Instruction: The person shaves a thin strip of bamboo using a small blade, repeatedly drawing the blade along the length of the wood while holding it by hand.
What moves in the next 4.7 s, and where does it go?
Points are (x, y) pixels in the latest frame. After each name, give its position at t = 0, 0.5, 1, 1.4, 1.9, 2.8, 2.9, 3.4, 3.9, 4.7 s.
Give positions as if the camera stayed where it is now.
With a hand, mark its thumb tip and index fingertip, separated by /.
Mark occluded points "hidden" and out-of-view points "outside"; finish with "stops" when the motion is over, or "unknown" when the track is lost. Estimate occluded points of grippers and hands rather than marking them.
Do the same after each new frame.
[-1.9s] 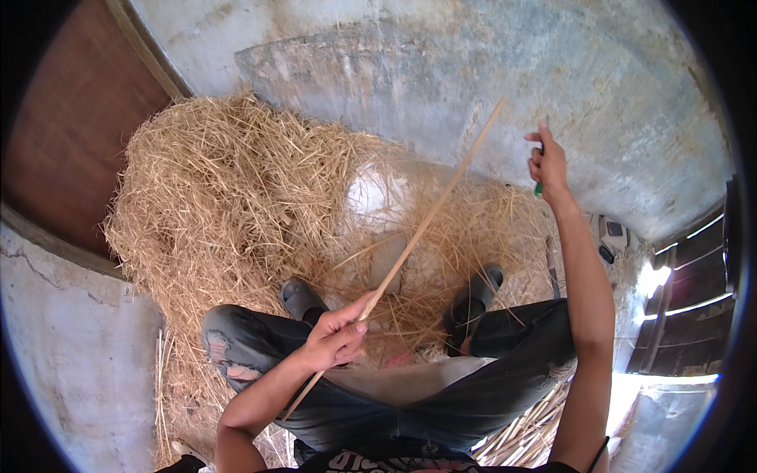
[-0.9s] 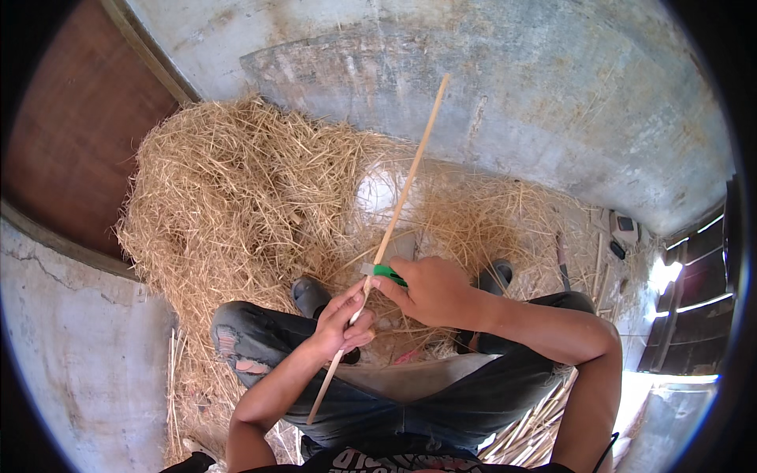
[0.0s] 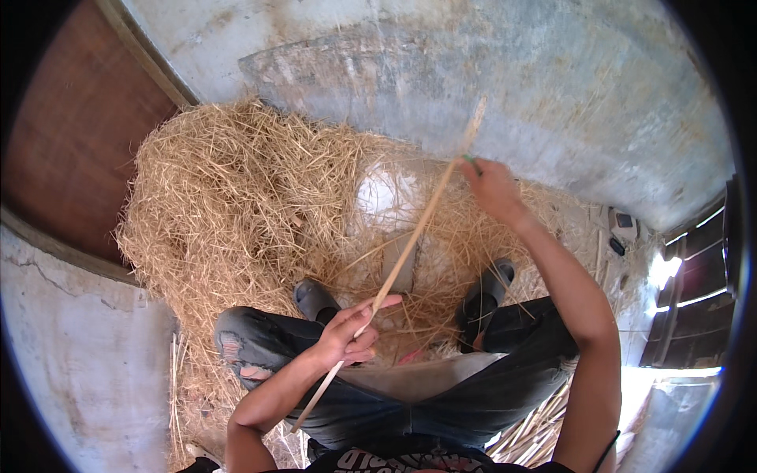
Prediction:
thin bamboo strip: (402, 259) (404, 290) (388, 252) (387, 257) (417, 277) (403, 275) (389, 291) (370, 306) (364, 305) (359, 317)
green utility knife: (474, 167) (477, 167) (481, 166) (410, 252) (569, 155) (451, 208) (421, 246) (431, 218) (413, 235) (402, 266)
left hand: (368, 307)/(394, 298) (372, 325)/(397, 315) (361, 302)/(386, 283) (366, 300)/(386, 285) (370, 336)/(393, 323) (386, 301)/(410, 300) (384, 293)/(407, 294) (374, 297)/(389, 304) (374, 295)/(384, 302) (363, 301)/(381, 312)
right hand: (458, 167)/(470, 183) (515, 134)/(522, 145) (474, 170)/(482, 186) (406, 257)/(410, 247) (567, 129)/(554, 143) (422, 211)/(425, 228) (398, 249)/(406, 257) (415, 229)/(426, 232) (409, 236)/(425, 238) (396, 272)/(408, 266)

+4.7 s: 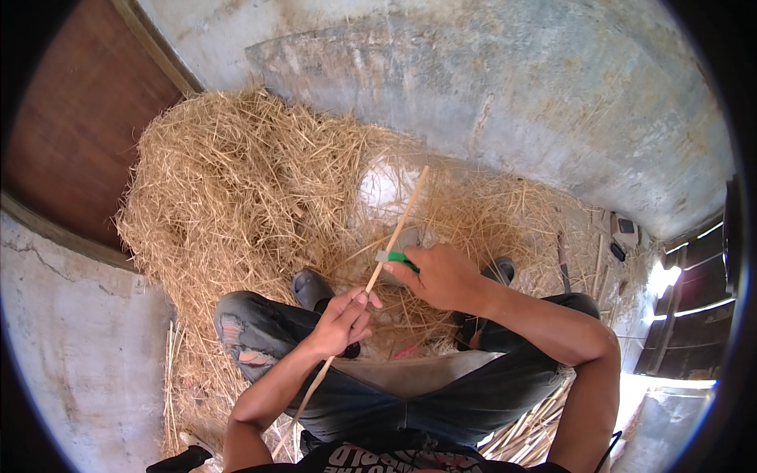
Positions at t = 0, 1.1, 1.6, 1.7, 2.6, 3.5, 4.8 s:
thin bamboo strip: (357, 310) (358, 316) (355, 308) (352, 311) (409, 263) (378, 254) (401, 265)
green utility knife: (402, 259) (503, 149) (388, 283) (396, 262) (495, 155) (404, 250) (494, 148)
left hand: (362, 293)/(380, 306) (358, 312)/(381, 321) (360, 289)/(382, 295) (359, 292)/(381, 298) (370, 310)/(392, 312) (362, 294)/(377, 284) (374, 315)/(381, 298)
right hand: (395, 265)/(408, 259) (488, 153)/(493, 170) (381, 290)/(396, 286) (391, 265)/(411, 267) (467, 147)/(466, 167) (391, 265)/(412, 266) (480, 145)/(491, 169)

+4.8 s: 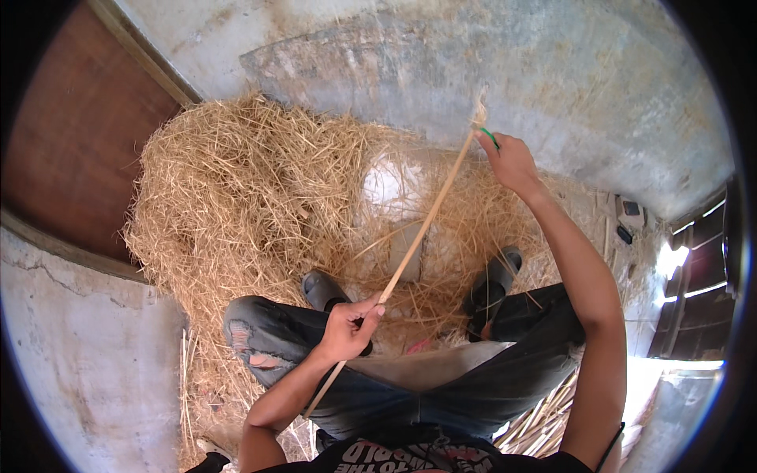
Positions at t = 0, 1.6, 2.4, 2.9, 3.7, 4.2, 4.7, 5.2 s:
thin bamboo strip: (405, 260) (392, 263) (384, 265) (420, 263) (400, 248) (391, 269) (413, 261) (401, 259)
green utility knife: (491, 138) hidden (402, 268) (554, 147) (414, 251) (463, 177) (519, 110) (437, 197)
left hand: (380, 311)/(386, 294) (359, 309)/(380, 306) (361, 297)/(382, 295) (377, 320)/(393, 308) (370, 303)/(387, 289) (369, 315)/(382, 300) (375, 317)/(388, 301) (371, 314)/(383, 298)
right hand: (476, 136)/(489, 160) (461, 155)/(466, 171) (394, 273)/(414, 272) (551, 113)/(536, 134) (398, 262)/(421, 258) (452, 170)/(460, 182) (522, 113)/(517, 132) (454, 179)/(459, 188)

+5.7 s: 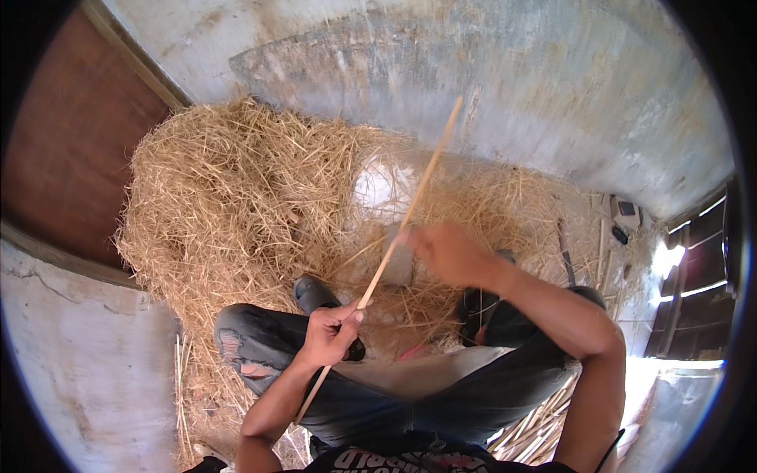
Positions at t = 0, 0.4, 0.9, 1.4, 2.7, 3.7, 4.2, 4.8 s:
thin bamboo strip: (386, 260) (385, 262) (381, 264) (380, 252) (362, 243) (391, 242) (287, 242) (434, 270)
green utility knife: (402, 236) (385, 261) (387, 250) (420, 236) (396, 319) (396, 267) (373, 305) (459, 180)
left hand: (359, 318)/(370, 304) (359, 314)/(372, 301) (360, 312)/(372, 297) (362, 303)/(372, 285) (350, 288)/(355, 266) (378, 298)/(379, 276) (302, 261)/(308, 242) (386, 308)/(386, 270)
right hand: (417, 223)/(417, 230) (397, 258)/(408, 260) (397, 248)/(413, 267) (400, 241)/(413, 268) (396, 350)/(403, 338) (385, 276)/(398, 260) (359, 320)/(372, 297) (458, 190)/(454, 182)

